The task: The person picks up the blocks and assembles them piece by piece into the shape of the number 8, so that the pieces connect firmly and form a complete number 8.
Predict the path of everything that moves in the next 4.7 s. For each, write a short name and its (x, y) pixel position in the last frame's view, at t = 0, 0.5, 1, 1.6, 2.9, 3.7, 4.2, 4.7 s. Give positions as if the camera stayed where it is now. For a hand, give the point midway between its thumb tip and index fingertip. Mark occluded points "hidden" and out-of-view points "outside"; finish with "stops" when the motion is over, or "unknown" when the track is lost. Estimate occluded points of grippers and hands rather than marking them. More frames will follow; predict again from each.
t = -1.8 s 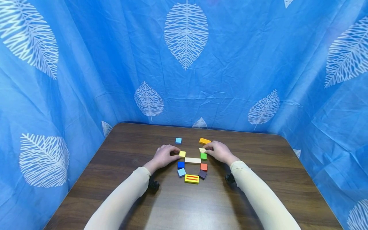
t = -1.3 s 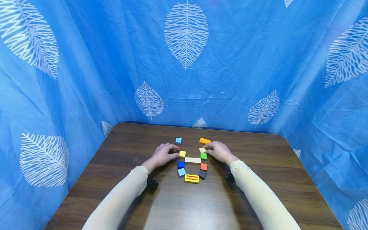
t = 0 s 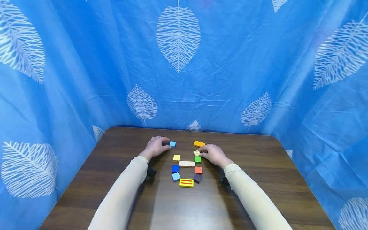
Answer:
light blue square block: (173, 144) (173, 144) (174, 145) (179, 151) stops
left hand: (171, 144) (172, 144) (173, 145) (178, 150) stops

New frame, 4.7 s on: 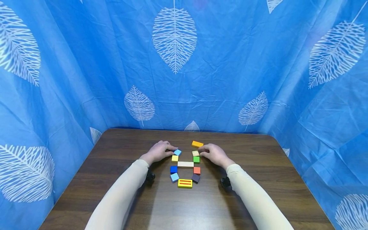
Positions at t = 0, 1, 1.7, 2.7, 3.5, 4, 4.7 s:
right hand: (200, 153) (205, 147) stops

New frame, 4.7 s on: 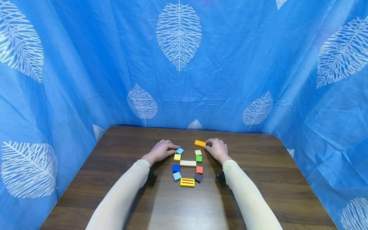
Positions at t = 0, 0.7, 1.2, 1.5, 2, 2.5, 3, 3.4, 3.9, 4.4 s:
orange rectangular block: (200, 144) (200, 143) (200, 144) (200, 144) (199, 143) (194, 143) (189, 146) stops
right hand: (206, 145) (206, 145) (206, 145) (206, 145) (206, 145) (200, 145) (195, 146) stops

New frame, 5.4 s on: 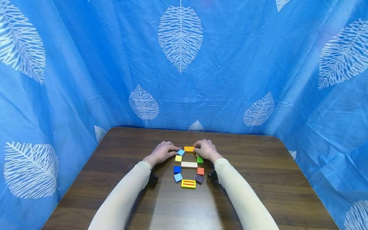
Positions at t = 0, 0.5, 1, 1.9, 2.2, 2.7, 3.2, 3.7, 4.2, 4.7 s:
right hand: (194, 149) (194, 149) (194, 150) (194, 148) (194, 149) (199, 148) (203, 153) (203, 154) (203, 153) (206, 158)

